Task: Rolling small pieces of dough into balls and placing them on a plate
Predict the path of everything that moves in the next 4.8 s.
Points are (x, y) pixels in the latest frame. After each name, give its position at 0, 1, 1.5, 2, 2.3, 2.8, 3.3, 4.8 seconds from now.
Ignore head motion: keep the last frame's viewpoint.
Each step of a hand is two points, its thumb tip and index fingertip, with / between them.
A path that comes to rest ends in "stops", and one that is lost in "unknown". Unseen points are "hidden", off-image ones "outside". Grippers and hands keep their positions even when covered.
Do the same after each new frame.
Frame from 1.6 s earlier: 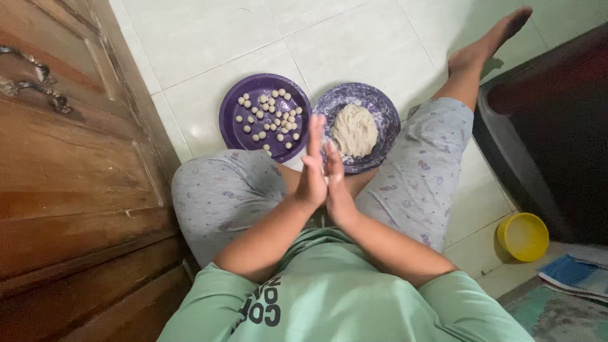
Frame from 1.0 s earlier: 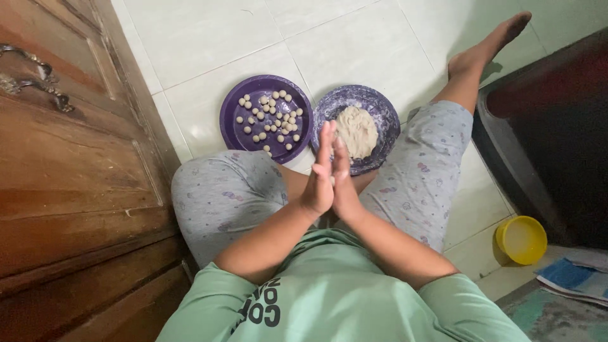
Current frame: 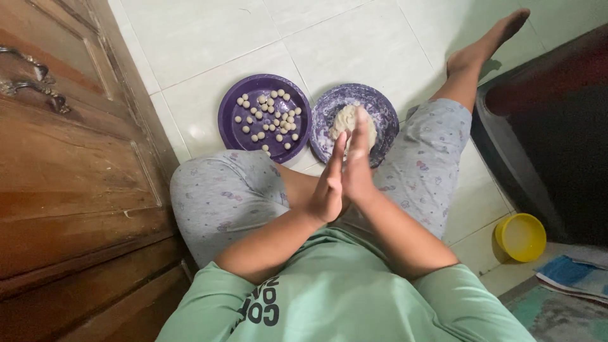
small dough ball: hidden (341, 178) (330, 179) (330, 179) (335, 179) (343, 178) (330, 182) (328, 169)
left hand: (329, 187)/(341, 139) (330, 171)/(341, 128) (315, 163)/(320, 122) (311, 170)/(325, 124) (332, 184)/(346, 140) (334, 170)/(344, 125) (315, 166)/(328, 123) (302, 154)/(313, 118)
right hand: (357, 152)/(364, 106) (337, 172)/(362, 129) (357, 175)/(347, 132) (355, 159)/(355, 120) (374, 154)/(373, 115) (350, 169)/(367, 130) (351, 179)/(346, 144) (343, 151)/(335, 127)

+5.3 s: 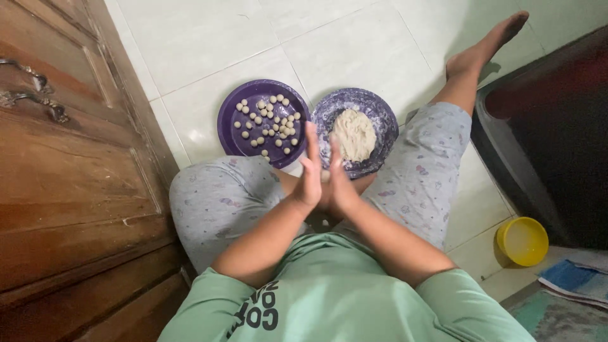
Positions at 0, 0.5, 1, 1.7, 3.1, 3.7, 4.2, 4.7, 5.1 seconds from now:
left hand: (294, 155)/(311, 130) (294, 163)/(306, 124) (307, 166)/(318, 129) (314, 162)/(321, 131) (310, 156)/(314, 127) (318, 170)/(325, 137) (315, 168)/(326, 134) (312, 158)/(325, 126) (307, 158)/(316, 127)
right hand: (339, 159)/(334, 134) (330, 165)/(331, 137) (334, 159)/(337, 135) (335, 163)/(330, 137) (338, 170)/(332, 141) (349, 153)/(345, 123) (350, 157)/(347, 123) (345, 152)/(341, 123) (334, 172)/(331, 145)

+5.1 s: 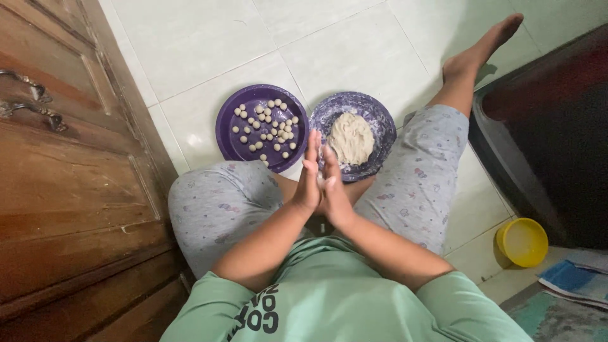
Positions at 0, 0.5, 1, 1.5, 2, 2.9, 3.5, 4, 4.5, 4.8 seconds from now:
small dough ball: (320, 181) (321, 184) (320, 182) (321, 181) (322, 181) hidden hidden hidden hidden (333, 181)
left hand: (305, 163)/(314, 132) (306, 166)/(308, 135) (312, 164)/(317, 136) (306, 164)/(311, 134) (310, 165)/(318, 136) (327, 179)/(334, 144) (313, 172)/(326, 136) (318, 174)/(325, 142) (326, 177)/(335, 143) (322, 172)/(331, 140)
right hand: (333, 176)/(329, 149) (335, 172)/(329, 153) (333, 168)/(325, 147) (331, 171)/(325, 156) (331, 171)/(325, 151) (346, 155)/(346, 132) (337, 171)/(334, 149) (333, 159)/(339, 135) (353, 156)/(353, 131) (356, 156)/(355, 130)

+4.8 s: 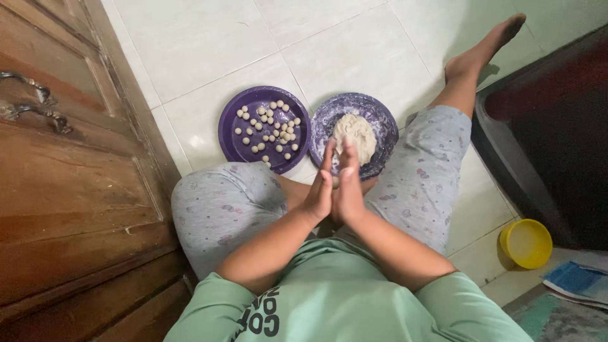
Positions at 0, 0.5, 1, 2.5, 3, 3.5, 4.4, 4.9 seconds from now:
small dough ball: (335, 181) (329, 184) (325, 184) (327, 185) (330, 183) (335, 176) (343, 166) (342, 159)
left hand: (324, 172)/(333, 140) (316, 169)/(328, 136) (310, 166)/(320, 133) (308, 171)/(324, 136) (321, 173)/(334, 144) (308, 167)/(318, 137) (325, 152)/(338, 143) (310, 142)/(333, 139)
right hand: (357, 157)/(357, 131) (361, 157)/(361, 129) (354, 157)/(353, 135) (344, 168)/(341, 144) (342, 165)/(339, 146) (334, 166)/(335, 146) (377, 134)/(348, 133) (367, 129)/(346, 131)

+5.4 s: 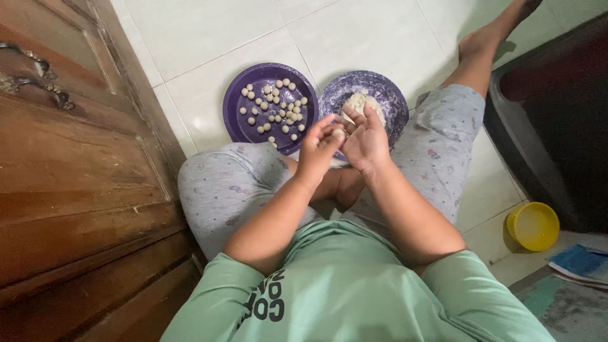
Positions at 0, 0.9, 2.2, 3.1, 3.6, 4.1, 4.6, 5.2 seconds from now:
small dough ball: (337, 135) (302, 103) hidden hidden hidden hidden hidden hidden
small piece of dough: hidden hidden hidden hidden hidden (332, 142) (330, 167) hidden
left hand: (343, 137)/(331, 114) (298, 122)/(284, 121) (344, 132)/(343, 118) (344, 140)/(344, 117) (335, 102)/(340, 99) (301, 108)/(346, 104) (297, 120)/(342, 118) (312, 148)/(316, 107)
right hand: (368, 104)/(344, 108) (313, 97)/(305, 101) (350, 127)/(356, 113) (350, 125)/(358, 122) (359, 120)/(356, 122) (342, 138)/(342, 133) (323, 168)/(325, 157) unknown

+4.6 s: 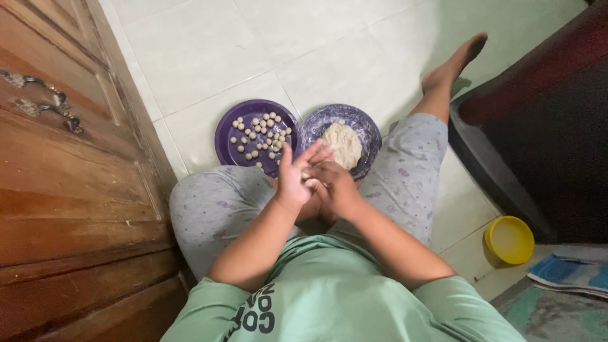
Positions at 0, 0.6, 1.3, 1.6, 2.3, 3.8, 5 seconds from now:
small piece of dough: (312, 182) hidden hidden hidden hidden hidden (322, 191)
left hand: (282, 142)/(321, 140) (290, 160)/(294, 128) (304, 156)/(309, 132) (298, 159)/(302, 131) (297, 172)/(310, 142) (289, 173)/(306, 140) (304, 174)/(314, 143)

